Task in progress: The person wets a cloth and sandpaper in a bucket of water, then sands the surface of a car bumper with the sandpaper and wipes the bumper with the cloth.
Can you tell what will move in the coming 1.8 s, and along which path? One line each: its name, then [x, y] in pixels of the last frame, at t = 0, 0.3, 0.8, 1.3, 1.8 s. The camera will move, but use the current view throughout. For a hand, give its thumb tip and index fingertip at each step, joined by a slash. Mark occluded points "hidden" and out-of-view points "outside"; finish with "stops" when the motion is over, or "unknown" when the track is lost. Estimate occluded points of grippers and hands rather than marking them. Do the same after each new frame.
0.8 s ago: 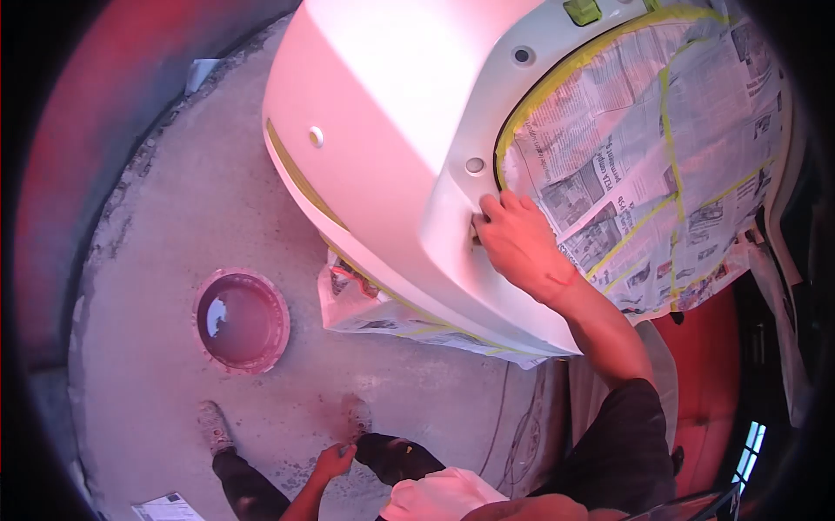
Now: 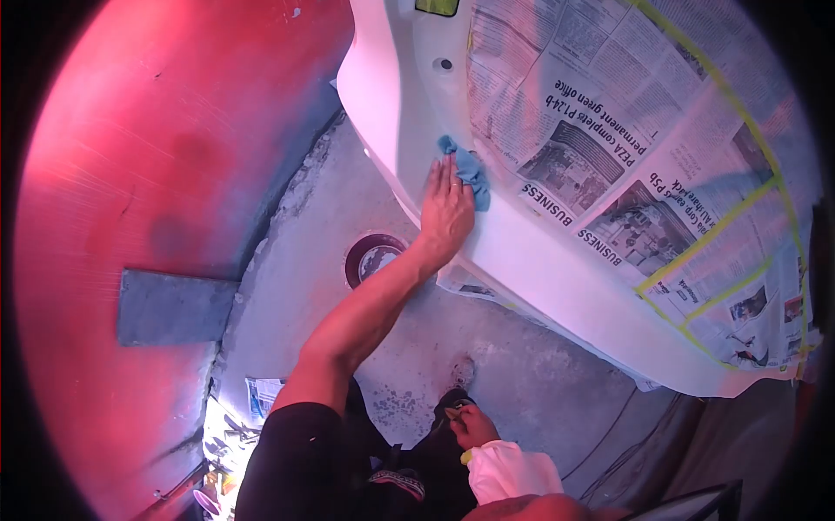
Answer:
blue cloth: [466, 171] [550, 277] [429, 139] [414, 80] [442, 261]
small piece of sandpaper: [454, 414] [467, 418] [475, 404] stops
left hand: [461, 190]/[456, 178] [547, 281]/[544, 269] [419, 132]/[424, 116] [395, 82]/[410, 67] [425, 249]/[433, 251]
right hand: [450, 427]/[455, 418] [466, 427]/[471, 420] [472, 414]/[478, 407] stops

